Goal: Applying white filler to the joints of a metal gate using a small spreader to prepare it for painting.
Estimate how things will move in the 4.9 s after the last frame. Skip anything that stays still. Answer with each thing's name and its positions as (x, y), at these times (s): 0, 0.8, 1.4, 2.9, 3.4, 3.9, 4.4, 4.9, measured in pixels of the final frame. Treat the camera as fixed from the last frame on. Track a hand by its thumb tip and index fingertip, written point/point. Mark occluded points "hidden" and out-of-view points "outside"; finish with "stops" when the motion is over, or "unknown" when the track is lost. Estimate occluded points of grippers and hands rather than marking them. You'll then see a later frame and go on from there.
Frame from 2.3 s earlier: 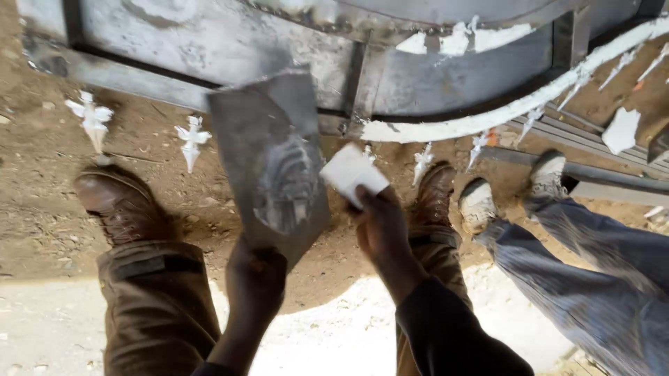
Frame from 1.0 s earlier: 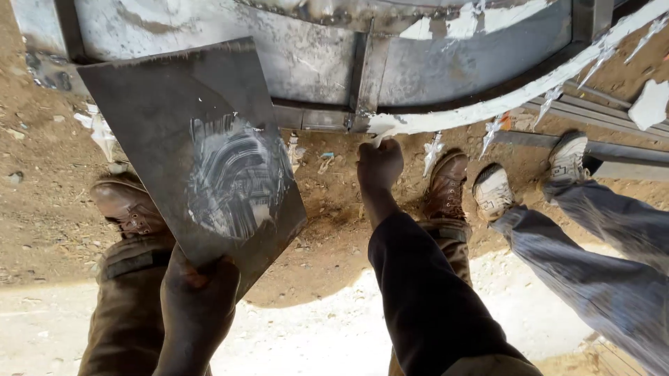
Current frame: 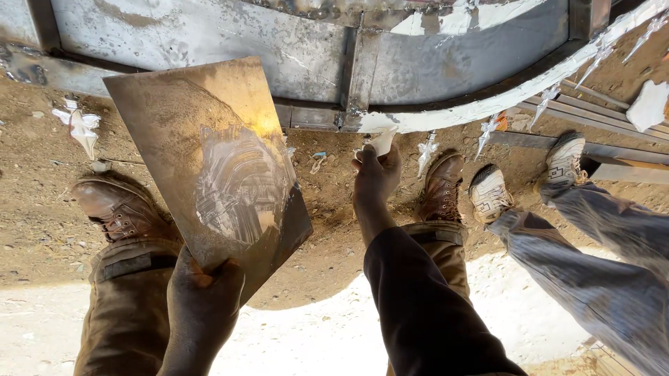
dark metal mixing plate smeared with filler: (212, 173) (211, 176) (214, 176) (181, 173) (137, 163) (164, 166) (224, 172) (233, 162)
small white spreader: (382, 143) (395, 153) (353, 154) (346, 140) (342, 135) (310, 162) (345, 191) (319, 205)
left hand: (229, 268)/(225, 258) (223, 267)/(219, 262) (225, 269)/(221, 263) (198, 271)/(197, 259) (158, 275)/(157, 263) (180, 269)/(179, 258) (250, 254)/(248, 251) (263, 249)/(260, 231)
right hand: (368, 147)/(371, 144) (394, 165)/(397, 156) (353, 167)/(352, 162) (347, 153)/(346, 162) (336, 144)/(334, 156) (314, 171)/(315, 170) (354, 204)/(358, 183) (328, 214)/(334, 200)

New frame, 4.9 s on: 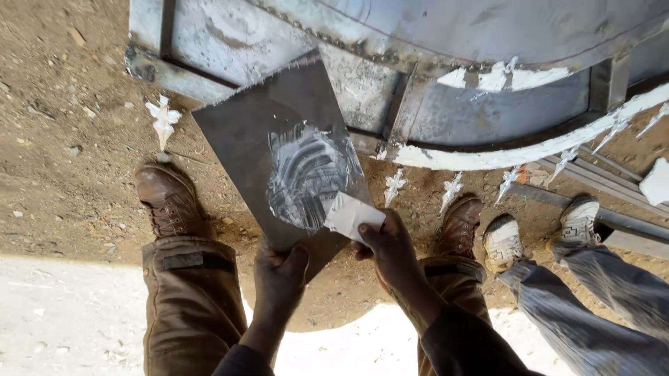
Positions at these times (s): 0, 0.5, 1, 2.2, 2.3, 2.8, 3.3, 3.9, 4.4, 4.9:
dark metal mixing plate smeared with filler: (289, 167) (305, 172) (338, 188) (313, 179) (310, 178) (315, 181) (312, 177) (311, 177) (309, 173) (305, 169)
small white spreader: (353, 218) (386, 185) (411, 176) (420, 173) (429, 178) (393, 179) (393, 184) (396, 177) (386, 169) (396, 180)
left hand: (301, 249)/(300, 232) (307, 254)/(311, 241) (319, 266)/(314, 271) (306, 244)/(294, 227) (303, 243)/(291, 226) (314, 247)/(304, 231) (310, 245)/(301, 229) (311, 245)/(301, 230) (306, 249)/(299, 234) (308, 248)/(300, 236)
right hand: (362, 227)/(366, 217) (393, 195)/(401, 179) (422, 161)/(398, 155) (433, 183)/(438, 169) (432, 187)/(433, 174) (402, 200)/(396, 183) (411, 194)/(397, 179) (410, 207)/(408, 187) (407, 202)/(397, 178) (404, 205)/(401, 184)

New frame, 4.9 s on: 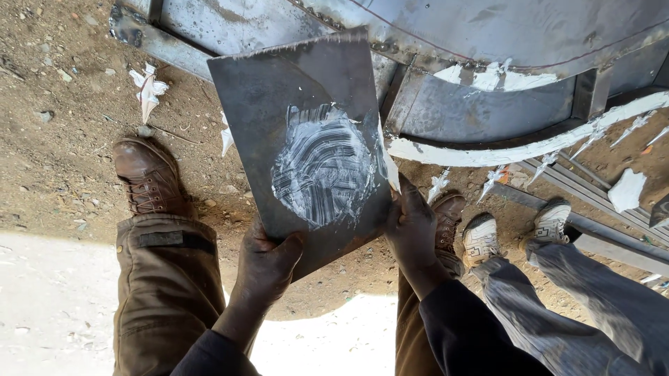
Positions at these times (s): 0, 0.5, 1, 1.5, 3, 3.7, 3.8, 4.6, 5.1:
dark metal mixing plate smeared with filler: (301, 151) (322, 154) (306, 146) (313, 156) (178, 90) (240, 129) (244, 131) (244, 137) (253, 143)
small white spreader: (391, 169) (391, 174) (408, 183) (384, 176) (366, 143) (381, 171) (388, 166) stops
left hand: (299, 232)/(292, 219) (297, 239)/(299, 229) (292, 235)/(293, 225) (296, 235)/(298, 223) (196, 213)/(191, 186) (250, 227)/(247, 211) (255, 228)/(253, 215) (253, 232)/(253, 222) (259, 234)/(257, 226)
right hand: (397, 194)/(395, 173) (394, 196)/(394, 177) (417, 195)/(422, 179) (393, 180)/(389, 175) (344, 142)/(367, 143) (386, 183)/(386, 172) (397, 178)/(392, 164) (399, 183)/(383, 171) (388, 183)/(381, 174)

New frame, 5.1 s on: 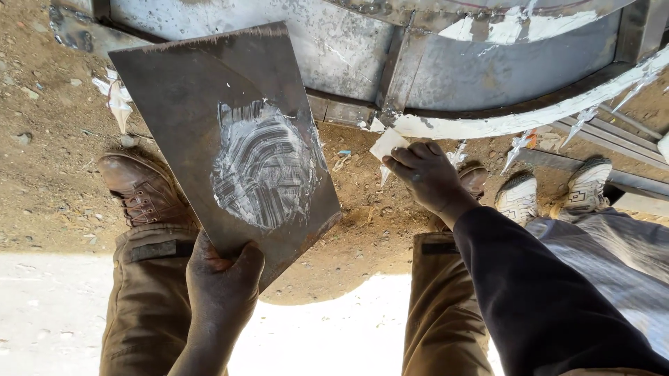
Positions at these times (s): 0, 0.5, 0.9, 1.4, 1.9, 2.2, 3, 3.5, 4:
dark metal mixing plate smeared with filler: (230, 151) (239, 149) (251, 152) (238, 158) (254, 152) (258, 152) (262, 150) (258, 153) (256, 150)
small white spreader: (389, 146) (409, 151) (466, 127) (411, 117) (417, 171) (410, 158) (401, 157) (403, 150) (415, 164)
left hand: (250, 251)/(247, 241) (255, 247)/(250, 238) (262, 247)/(259, 235) (248, 252)/(246, 248) (261, 248)/(261, 230) (266, 245)/(263, 227) (269, 243)/(266, 227) (264, 245)/(260, 227) (264, 245)/(262, 229)
right hand: (394, 168)/(385, 159) (419, 164)/(418, 149) (468, 127)/(494, 142) (410, 120)/(416, 122) (418, 176)/(425, 173) (412, 165)/(414, 160) (404, 159)/(409, 152) (396, 158)/(392, 151) (413, 174)/(406, 171)

